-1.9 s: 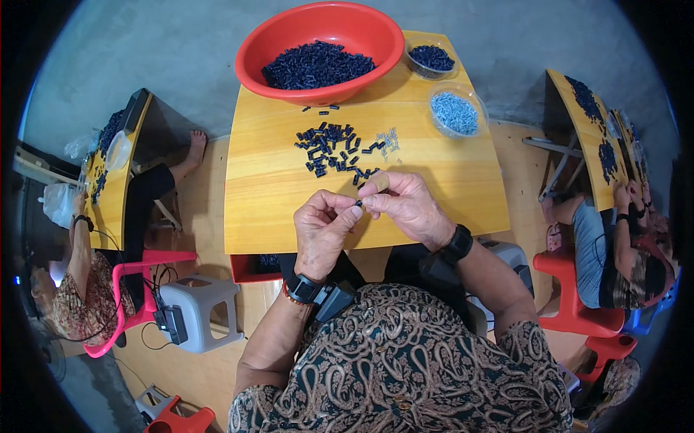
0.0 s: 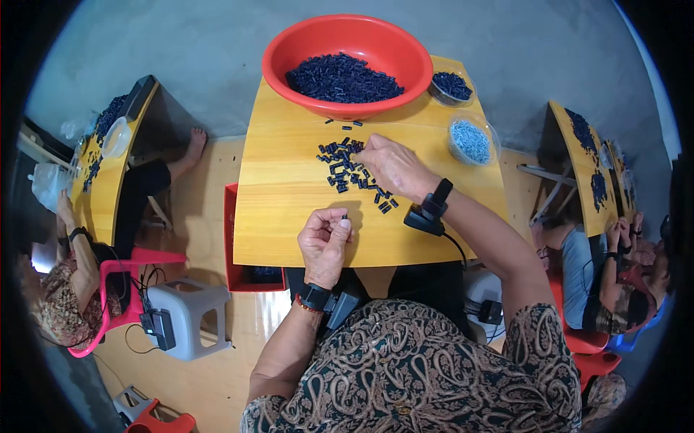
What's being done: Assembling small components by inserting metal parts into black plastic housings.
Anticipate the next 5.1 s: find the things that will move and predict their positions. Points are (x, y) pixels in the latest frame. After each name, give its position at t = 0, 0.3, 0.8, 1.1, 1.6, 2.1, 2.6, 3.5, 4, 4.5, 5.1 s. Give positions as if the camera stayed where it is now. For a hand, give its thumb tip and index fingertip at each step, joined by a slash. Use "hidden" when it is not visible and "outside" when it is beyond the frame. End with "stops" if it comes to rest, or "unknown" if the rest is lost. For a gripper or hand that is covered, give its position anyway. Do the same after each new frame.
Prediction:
black plastic housing: (345, 218) (346, 217) (349, 218) (347, 217) (359, 218) (385, 226) (385, 227) (386, 227) (387, 227) (381, 210) (343, 213)
small black plastic insert: hidden hidden hidden (371, 163) (387, 211) (402, 219) (393, 223) (390, 223) (392, 225) hidden hidden
left hand: (348, 220)/(345, 213) (348, 220)/(346, 213) (349, 221)/(348, 213) (349, 220)/(347, 212) (360, 221)/(357, 214) (385, 230)/(382, 224) (383, 231)/(382, 227) (383, 230)/(382, 227) (382, 229)/(384, 226) (376, 211)/(379, 210) (341, 216)/(340, 212)
right hand: (374, 164)/(363, 160) (386, 156)/(379, 151) (373, 162)/(374, 160) (379, 166)/(378, 164) (396, 213)/(388, 208) (411, 219)/(403, 211) (400, 226)/(400, 219) (400, 225)/(395, 221) (398, 228)/(393, 222) (389, 220)/(381, 206) (392, 195)/(387, 192)

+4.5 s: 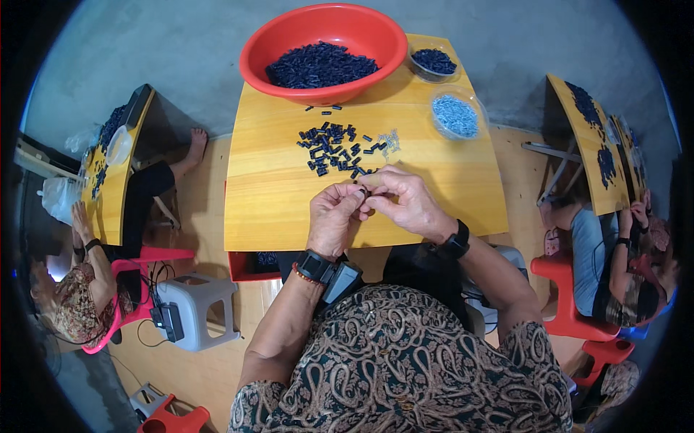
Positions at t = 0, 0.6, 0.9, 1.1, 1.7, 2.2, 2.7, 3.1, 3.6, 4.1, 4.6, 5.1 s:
black plastic housing: (362, 192) (325, 197) (327, 196) (329, 197) (342, 204) (356, 205) (356, 205) (358, 204) (361, 204) (362, 200) (360, 203) (361, 206)
left hand: (357, 193)/(360, 192) (323, 200)/(322, 196) (325, 200)/(325, 196) (327, 199)/(328, 196) (338, 207)/(339, 203) (353, 208)/(353, 203) (355, 208)/(354, 204) (355, 208)/(353, 204) (355, 206)/(357, 204) (352, 202)/(360, 201) (349, 207)/(354, 208) (354, 207)/(359, 210)
right hand: (370, 202)/(361, 188) (375, 177)/(370, 174) (372, 181)/(367, 180) (370, 181)/(369, 180) (366, 198)/(360, 191) (370, 194)/(363, 190) (365, 196)/(364, 195) (364, 201)/(361, 201) (370, 212)/(359, 200) (364, 213)/(359, 192) (374, 199)/(364, 186) (368, 196)/(364, 197)

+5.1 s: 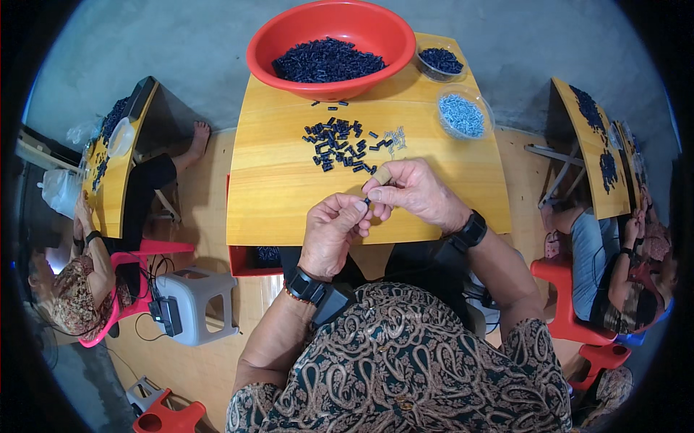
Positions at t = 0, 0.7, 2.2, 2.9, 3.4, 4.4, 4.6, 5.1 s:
black plastic housing: (365, 202) hidden (375, 207) (248, 203) hidden hidden hidden hidden
black plastic housing: hidden hidden hidden hidden hidden (327, 175) (327, 181) (333, 195)
small metal spring: hidden hidden hidden hidden hidden hidden (417, 181) (400, 187)
left hand: (358, 203)/(363, 206) (366, 203)/(369, 212) (373, 211)/(372, 212) (250, 210)/(246, 209) (211, 235)/(208, 234) (318, 180)/(317, 174) (317, 184)/(316, 180) (330, 199)/(327, 187)
right hand: (373, 192)/(369, 193) (375, 196)/(370, 197) (378, 224)/(385, 215) (407, 176)/(408, 168) (411, 159)/(414, 158) (420, 188)/(419, 182) (421, 187)/(418, 180) (418, 183)/(412, 178)

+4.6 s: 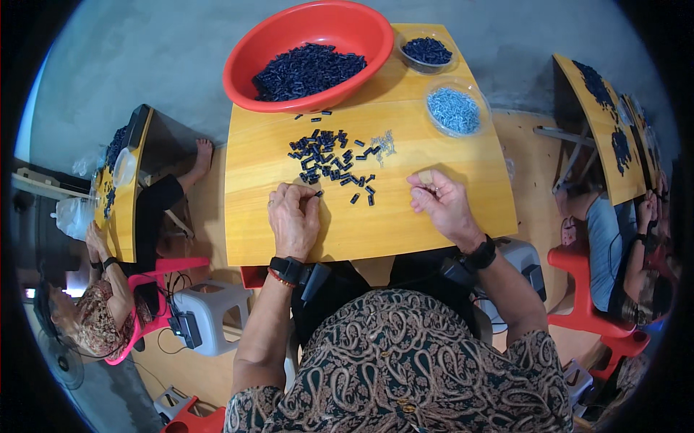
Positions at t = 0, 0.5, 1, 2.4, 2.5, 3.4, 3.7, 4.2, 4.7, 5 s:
black plastic housing: (319, 194) (322, 211) (333, 223) (344, 218) (342, 217) (344, 222) (347, 222) (346, 223) (340, 220) (327, 221)
small metal spring: (411, 186) (390, 197) (363, 210) (348, 213) (347, 211) (347, 218) (347, 219) (347, 220) hidden hidden
left hand: (310, 198)/(308, 194) (320, 215)/(316, 203) (329, 227)/(331, 218) (338, 223)/(339, 218) (336, 222)/(337, 217) (337, 225)/(340, 219) (340, 224)/(340, 220) (343, 224)/(341, 222) (333, 223)/(335, 220) (326, 224)/(326, 222)
right hand: (415, 192)/(412, 185) (409, 191)/(403, 186) (373, 211)/(365, 205) (354, 217)/(353, 214) (356, 213)/(355, 210) (355, 218)/(347, 211) (356, 219)/(345, 214) (355, 222)/(342, 218) (349, 224)/(344, 220) (336, 232)/(334, 227)

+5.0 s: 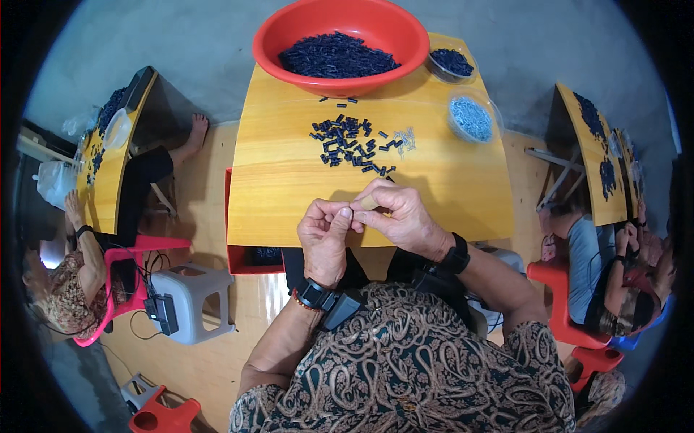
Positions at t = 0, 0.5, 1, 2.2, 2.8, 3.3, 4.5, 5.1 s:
black plastic housing: (347, 205) (324, 204) (319, 199) (304, 153) (327, 200) (379, 246) (390, 254) (390, 247)
small black plastic insert: hidden hidden hidden (386, 217) (397, 215) (394, 239) (396, 247) (395, 239)
left hand: (345, 208)/(345, 206) (319, 206)/(322, 195) (315, 202)/(319, 193) (301, 154)/(303, 150) (320, 203)/(323, 199) (369, 250)/(376, 241) (381, 254)/(391, 251) (381, 249)/(389, 249)
right hand: (358, 215)/(356, 211) (345, 167)/(339, 165) (346, 167)/(345, 164) (389, 221)/(386, 213) (404, 217)/(399, 209) (403, 241)/(396, 231) (405, 248)/(400, 239) (402, 241)/(396, 232)

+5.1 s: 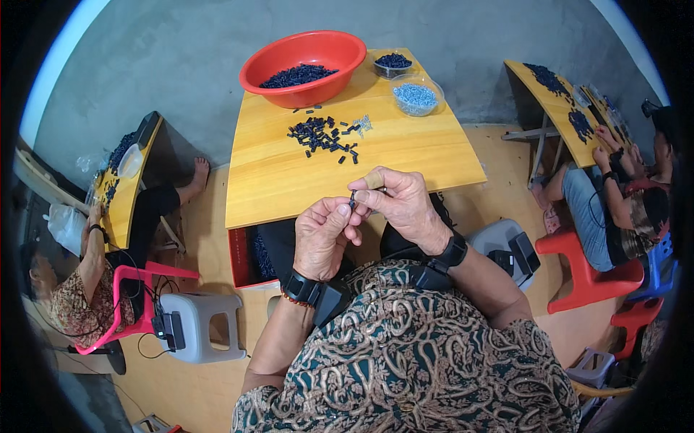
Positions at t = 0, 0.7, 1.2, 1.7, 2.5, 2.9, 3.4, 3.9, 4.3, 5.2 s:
black plastic housing: (351, 204) (329, 197) (335, 197) (341, 198) (348, 200) (345, 204) (330, 197) (315, 190) hidden hidden
small black plastic insert: (354, 195) (330, 192) hidden hidden hidden hidden hidden hidden hidden hidden
left hand: (342, 205)/(351, 207) (321, 196)/(328, 196) (338, 202)/(345, 205) (331, 197)/(340, 198) (337, 203)/(345, 204) (336, 205)/(343, 208) (333, 206)/(338, 209) (312, 197)/(314, 192) (220, 213)/(214, 209) (250, 196)/(241, 191)
right hand: (361, 195)/(354, 189) (338, 187)/(334, 188) (353, 203)/(346, 199) (346, 213)/(339, 185) (350, 216)/(341, 193) (348, 216)/(352, 207) (342, 218)/(347, 212) (370, 144)/(369, 138) (377, 131)/(377, 130) (382, 141)/(384, 139)

